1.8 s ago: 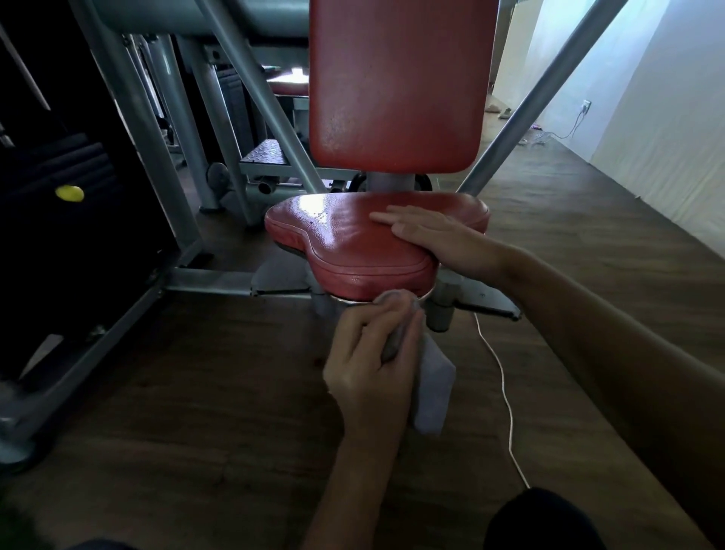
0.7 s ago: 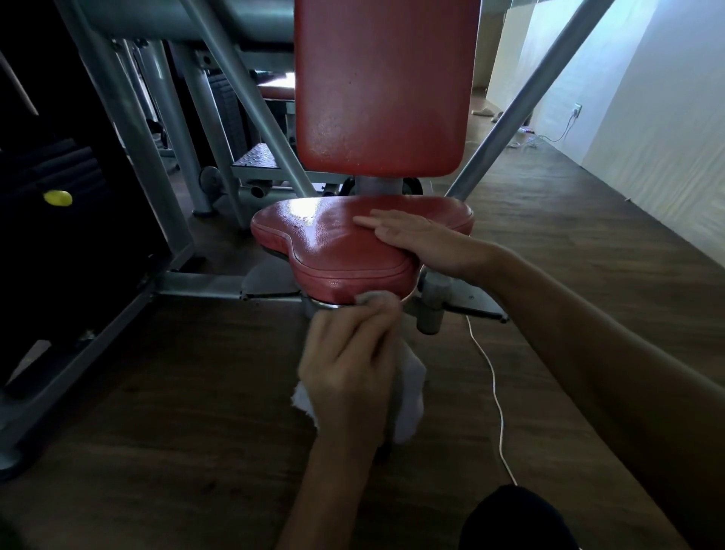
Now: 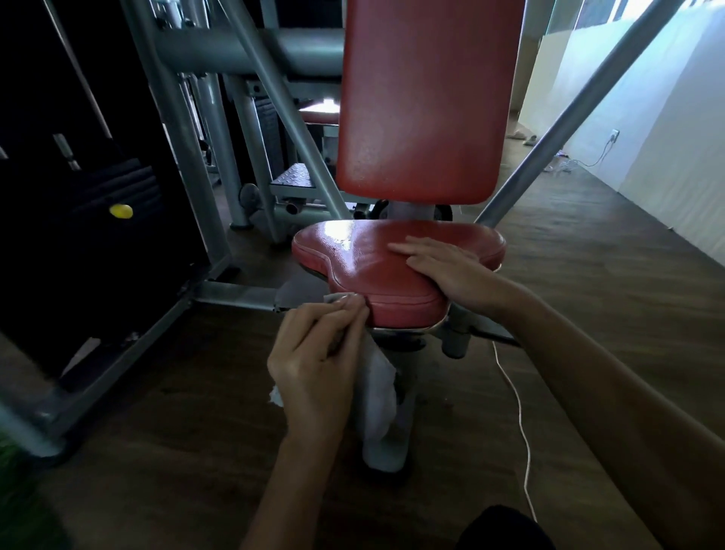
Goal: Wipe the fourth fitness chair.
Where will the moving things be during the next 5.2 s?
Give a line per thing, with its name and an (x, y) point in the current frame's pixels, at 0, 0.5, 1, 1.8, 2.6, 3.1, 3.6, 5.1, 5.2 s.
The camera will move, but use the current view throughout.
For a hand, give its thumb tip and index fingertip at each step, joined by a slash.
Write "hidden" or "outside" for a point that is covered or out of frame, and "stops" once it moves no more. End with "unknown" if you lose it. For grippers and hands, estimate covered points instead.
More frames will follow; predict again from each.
light gray towel: (372, 374) (283, 368) (267, 361) (334, 317) (337, 333) (332, 357) (331, 322) (290, 280) (296, 280)
left hand: (358, 312)/(354, 304) (273, 316)/(266, 304) (273, 307)/(266, 303) (339, 310)/(329, 285) (335, 307)/(332, 290) (330, 310)/(330, 292) (322, 285)/(321, 270) (273, 250)/(268, 242) (280, 248)/(277, 239)
right hand: (408, 255)/(383, 242) (367, 252)/(361, 244) (355, 255)/(353, 240) (360, 249)/(354, 236) (361, 251)/(353, 237) (364, 249)/(354, 236) (365, 245)/(357, 234) (352, 243)/(339, 237) (349, 242)/(334, 234)

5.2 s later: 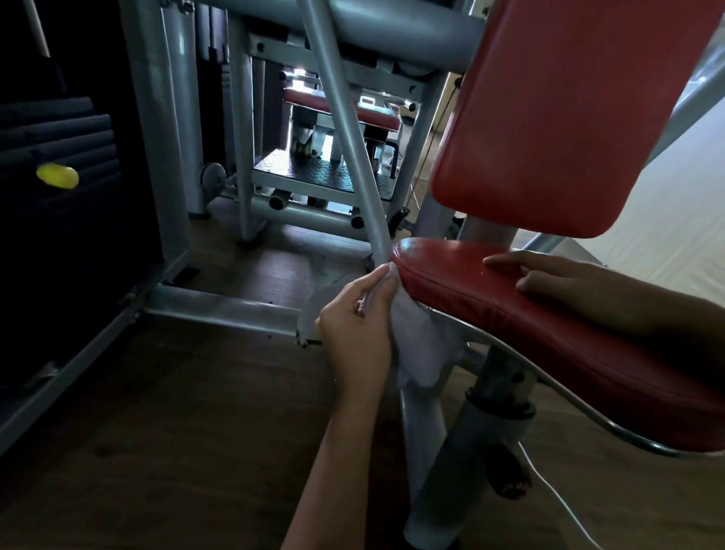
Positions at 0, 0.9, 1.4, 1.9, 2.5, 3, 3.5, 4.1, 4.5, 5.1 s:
light gray towel: (417, 327) (416, 338) (461, 362) (475, 383) (397, 305) (413, 319) (409, 312) (424, 315) (418, 311) (601, 257)
left hand: (391, 276)/(386, 261) (390, 276)/(387, 264) (444, 317)/(443, 304) (453, 316)/(450, 301) (377, 248)/(378, 236) (385, 265)/(385, 241) (379, 251)/(392, 237) (397, 249)/(401, 234) (417, 242)/(421, 235) (670, 186)/(645, 162)

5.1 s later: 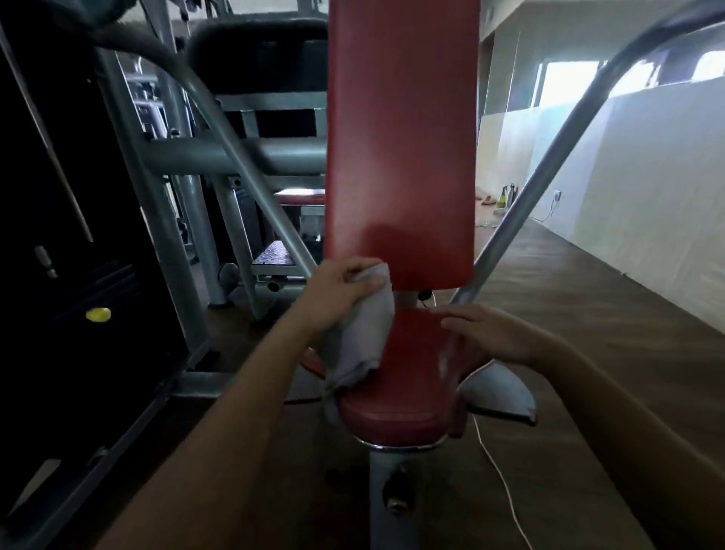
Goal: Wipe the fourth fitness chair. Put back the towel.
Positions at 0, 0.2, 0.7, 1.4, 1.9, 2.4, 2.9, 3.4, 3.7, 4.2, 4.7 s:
light gray towel: (360, 327) (399, 336) (390, 343) (376, 348) (434, 111) outside outside outside outside outside outside
left hand: (384, 278)/(385, 260) (402, 312)/(400, 301) (358, 306)/(372, 308) (334, 331)/(344, 320) (354, 85)/(353, 111) outside outside outside outside outside outside
right hand: (441, 324)/(426, 317) (446, 308)/(431, 304) (402, 316)/(393, 297) (363, 339)/(364, 321) (420, 103)/(417, 101) outside outside outside outside outside outside

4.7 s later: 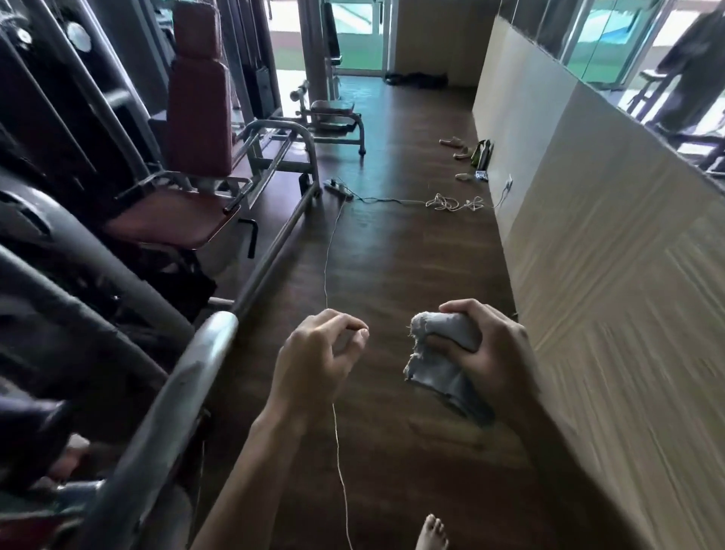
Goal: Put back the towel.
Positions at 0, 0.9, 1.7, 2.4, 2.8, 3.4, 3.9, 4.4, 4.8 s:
light gray towel: (444, 361) (441, 148) (407, 73) (369, 46) (355, 33) (317, 31) (278, 32) (229, 36) (191, 40)
left hand: (365, 332)/(365, 336) (399, 133)/(400, 137) (382, 61)/(383, 65) (352, 38)/(352, 41) (340, 29)/(339, 34) (304, 31)/(304, 32) (266, 31)/(265, 36) (225, 38)/(223, 41) (189, 41)/(188, 45)
right hand: (423, 343)/(437, 317) (431, 142)/(438, 133) (401, 69)/(404, 63) (364, 44)/(366, 40) (350, 30)/(350, 26) (313, 30)/(311, 26) (275, 31)/(271, 28) (226, 35)/(222, 33) (190, 39)/(181, 37)

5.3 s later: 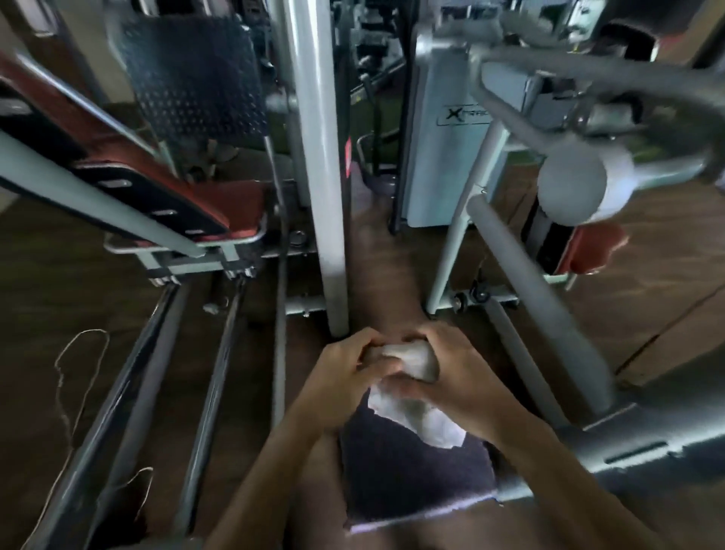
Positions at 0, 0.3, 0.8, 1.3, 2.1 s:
light gray towel: (412, 391) (444, 349) (433, 346) (424, 419) (443, 412)
left hand: (400, 360)/(397, 354) (422, 323)/(427, 315) (425, 350)/(402, 325) (418, 395)/(421, 390) (435, 418)/(427, 394)
right hand: (386, 388)/(399, 340) (452, 361)/(451, 333) (448, 354)/(449, 327) (438, 402)/(433, 379) (454, 389)/(450, 385)

